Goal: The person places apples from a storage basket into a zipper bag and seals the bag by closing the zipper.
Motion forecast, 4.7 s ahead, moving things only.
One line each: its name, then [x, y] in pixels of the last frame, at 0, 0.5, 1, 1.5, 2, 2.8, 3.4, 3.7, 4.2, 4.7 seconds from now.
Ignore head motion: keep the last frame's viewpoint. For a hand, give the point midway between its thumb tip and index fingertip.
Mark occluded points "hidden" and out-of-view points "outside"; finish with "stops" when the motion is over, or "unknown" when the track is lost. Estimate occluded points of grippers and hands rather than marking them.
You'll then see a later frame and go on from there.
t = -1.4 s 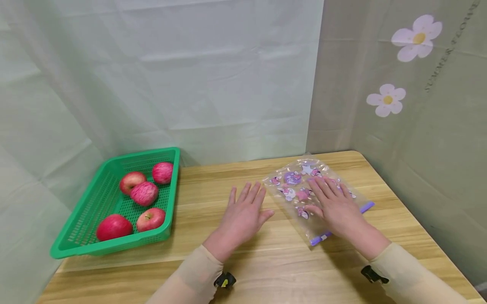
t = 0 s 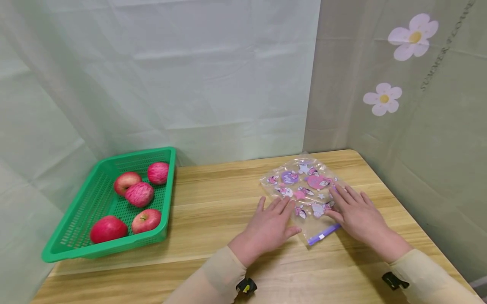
clear printed zipper bag with purple zip: [310, 196] [310, 196] [306, 195] [298, 196] [288, 195] [279, 194] [275, 195] stops
left hand: [290, 214] [295, 222] [293, 228] [286, 225] [272, 220] [254, 216] [250, 215] [252, 223] [248, 228] [241, 226]
right hand: [321, 201] [323, 203] [325, 207] [320, 210] [310, 214] [296, 219] [291, 223] [287, 224] [284, 224] [275, 224]

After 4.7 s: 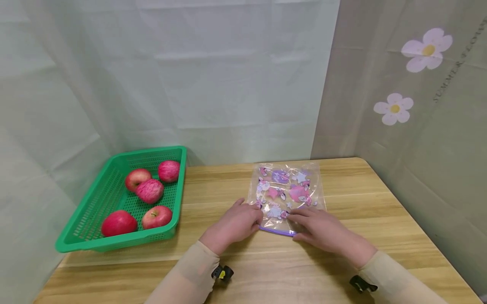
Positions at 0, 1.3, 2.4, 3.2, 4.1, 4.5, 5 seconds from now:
left hand: [249, 228] [243, 222] [245, 211] [242, 204] [250, 201] stops
right hand: [282, 227] [276, 234] [280, 223] [284, 226] [274, 215] [268, 214] [262, 213]

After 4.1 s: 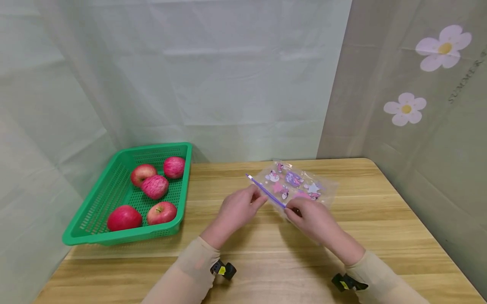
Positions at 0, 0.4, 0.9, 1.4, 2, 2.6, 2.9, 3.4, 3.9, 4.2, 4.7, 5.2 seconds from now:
clear printed zipper bag with purple zip: [294, 189] [293, 189] [292, 189] [291, 190] [294, 189] [294, 188] [288, 196] [287, 200] [286, 201] [285, 202] [291, 199] [290, 203]
left hand: [255, 200] [256, 200] [256, 198] [255, 197] [253, 195] [248, 194] [244, 195] [239, 198] [242, 197] [244, 196] [236, 197] [242, 195]
right hand: [279, 214] [272, 213] [267, 212] [262, 213] [261, 213] [268, 202] [273, 192] [282, 183] [275, 186] [276, 185] [292, 183] [284, 189]

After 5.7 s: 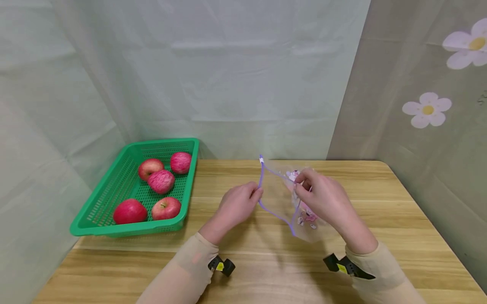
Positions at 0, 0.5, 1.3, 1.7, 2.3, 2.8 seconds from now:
left hand: [251, 195] [250, 193] [247, 191] [241, 185] [229, 180] [216, 179]

